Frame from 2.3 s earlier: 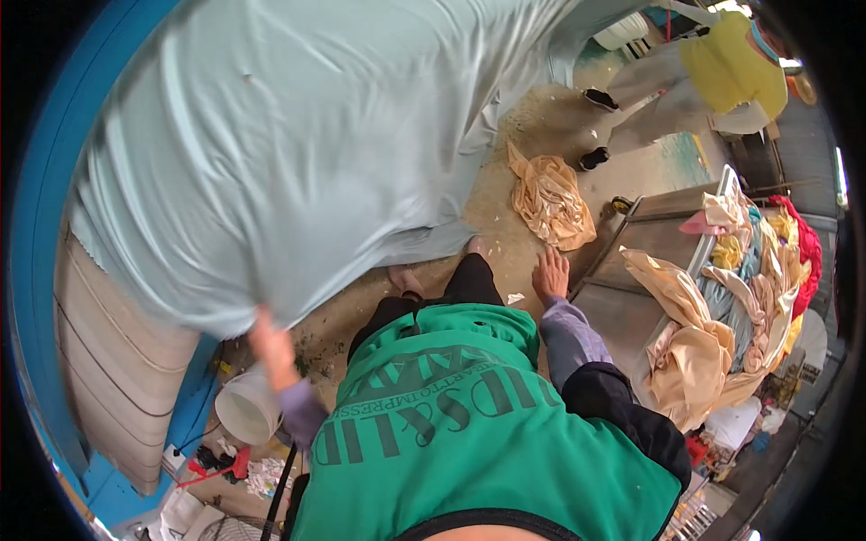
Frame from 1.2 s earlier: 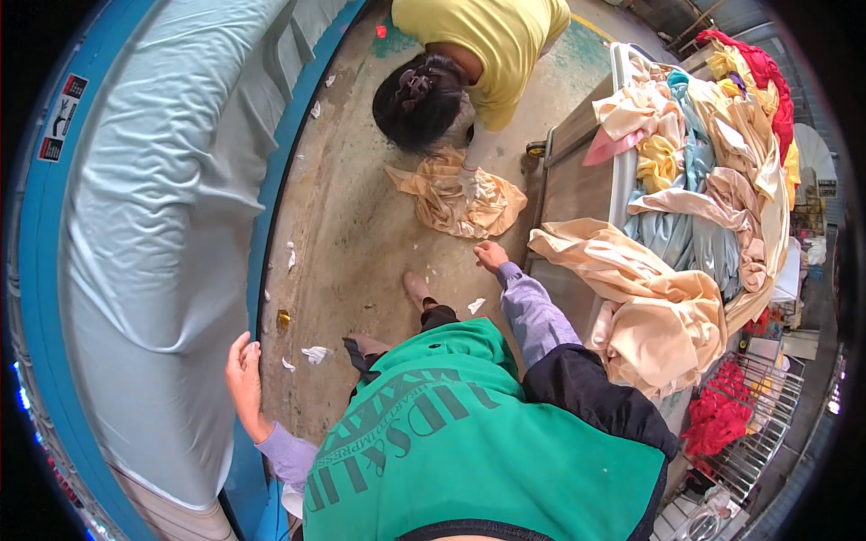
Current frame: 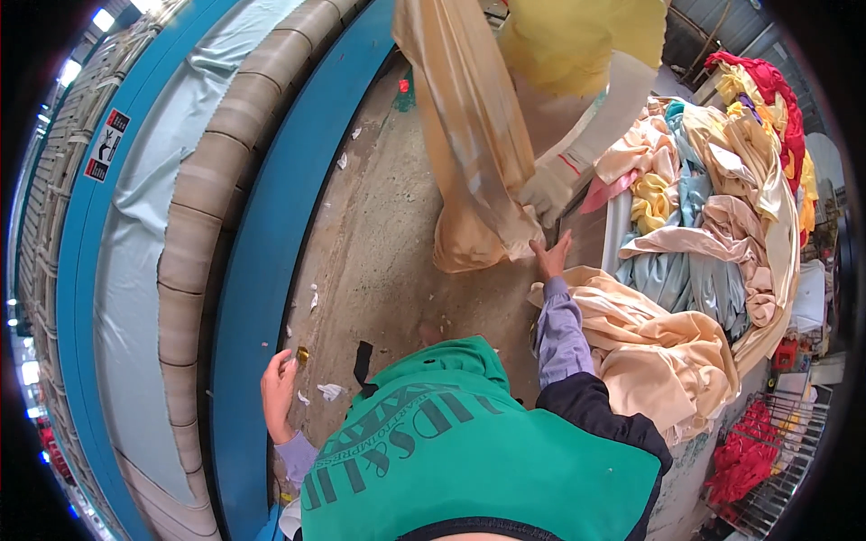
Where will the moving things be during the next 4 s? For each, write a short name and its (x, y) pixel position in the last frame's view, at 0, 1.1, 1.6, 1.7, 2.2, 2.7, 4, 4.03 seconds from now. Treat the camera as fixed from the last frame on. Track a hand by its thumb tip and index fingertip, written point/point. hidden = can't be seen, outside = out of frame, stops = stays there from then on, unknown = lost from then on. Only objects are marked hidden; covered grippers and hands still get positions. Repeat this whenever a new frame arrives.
champagne satin sheet: (476, 162) (476, 176) (334, 221) (320, 196) (226, 333) (193, 271) (209, 231) (209, 231)
left hand: (293, 362)/(290, 352) (369, 308)/(344, 276) (221, 283)/(225, 266) (228, 300)/(231, 276) (300, 447)/(299, 432) (236, 416)/(236, 408) (198, 389)/(197, 378) (206, 381)/(205, 368)
right hand: (531, 241)/(569, 229) (372, 333)/(368, 309) (387, 392)/(384, 377) (369, 397)/(369, 381) (195, 500)/(188, 489) (143, 405)/(134, 374) (429, 299)/(438, 283) (435, 295)/(445, 279)

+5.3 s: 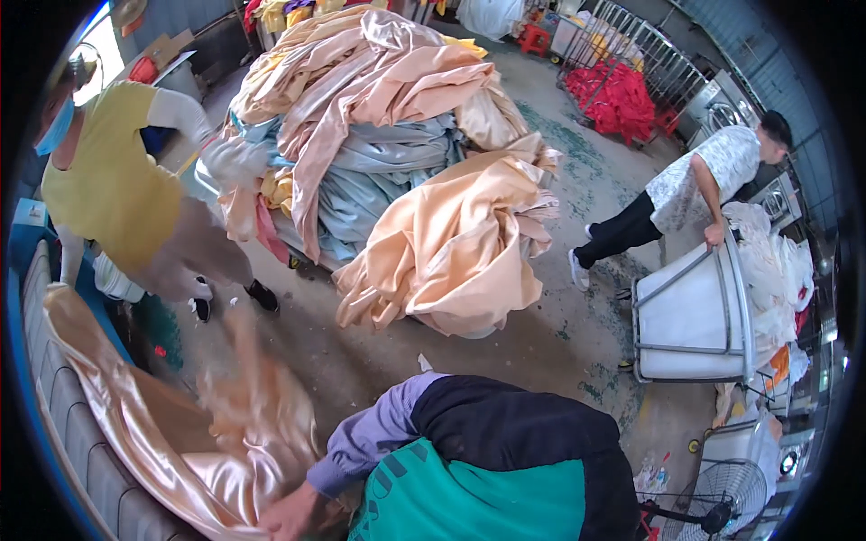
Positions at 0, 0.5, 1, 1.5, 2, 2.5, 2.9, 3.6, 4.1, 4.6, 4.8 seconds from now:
champagne satin sheet: (203, 433) (195, 418) (218, 407) (231, 386) (200, 362) (277, 430) (271, 438) outside outside outside (180, 529)
left hand: (250, 454)/(253, 431) (232, 533)/(213, 508) outside/(200, 531) (286, 502)/(283, 489) (358, 508)/(342, 494) outside outside outside outside outside outside
right hand: outside (300, 514)/(314, 508) outside (142, 387)/(146, 356) outside/(317, 525) outside outside outside outside outside (367, 529)/(353, 523)

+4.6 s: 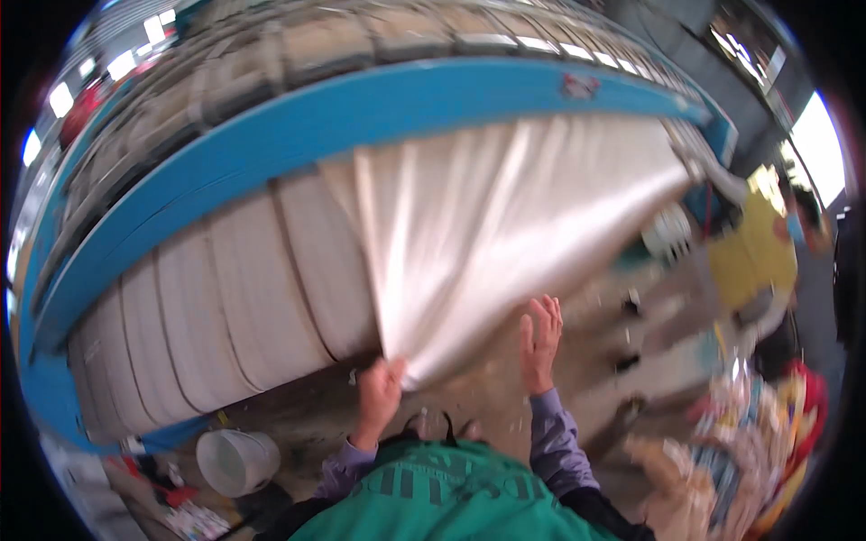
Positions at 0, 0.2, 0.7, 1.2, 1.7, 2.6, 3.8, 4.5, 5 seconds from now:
champagne satin sheet: (487, 230) (640, 244) (640, 244) (640, 244) (640, 244) hidden hidden hidden hidden
pale pink satin sheet: (751, 469) (751, 469) (751, 469) (751, 469) (751, 469) (673, 412) (610, 395) (516, 301) (489, 231)
left hand: (397, 362)/(397, 366) (352, 319)/(341, 303) (556, 356)/(558, 350) (659, 403)/(659, 398) (658, 389)/(658, 384) (570, 439)/(572, 441) (484, 429)/(503, 394) (350, 400)/(331, 377) (330, 354)/(329, 349)
right hand: (523, 322)/(533, 306) (560, 403)/(569, 394) (607, 478)/(612, 477) (696, 539)/outside (734, 492)/(743, 498) (662, 438)/(650, 430) (519, 431)/(523, 423) (223, 336)/(223, 308) (327, 283)/(348, 232)

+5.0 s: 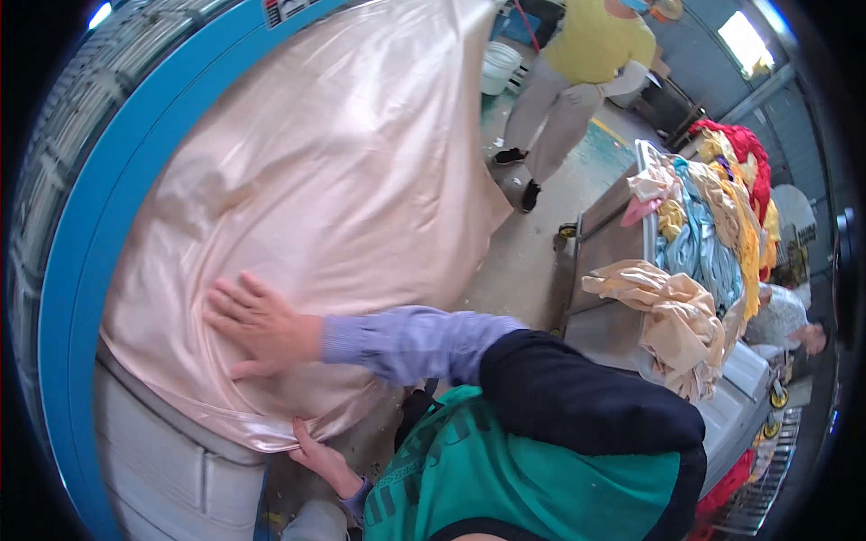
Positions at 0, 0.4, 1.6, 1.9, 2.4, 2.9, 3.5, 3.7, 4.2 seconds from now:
pale pink satin sheet: (318, 216) (361, 194) (672, 114) (672, 114) (672, 114) hidden hidden hidden hidden
golden yellow sheet: (744, 243) (744, 243) (744, 243) (744, 243) (740, 271) (728, 228) (598, 201) (584, 208) (548, 253)
left hand: (292, 421)/(287, 413) (318, 414)/(312, 405) (572, 274)/(567, 263) (565, 279)/(560, 269) (548, 294)/(540, 285) (591, 239)/(576, 232) (555, 195)/(545, 196) (514, 197)/(503, 201) (475, 304)/(469, 304)
right hand: (227, 376)/(203, 310) (228, 317)/(211, 278) (738, 283)/(742, 283) (746, 258)/(754, 265) (714, 293)/(714, 293) (722, 217)/(717, 208) (635, 260)/(627, 265) (619, 266)/(615, 275) (602, 332)/(585, 333)

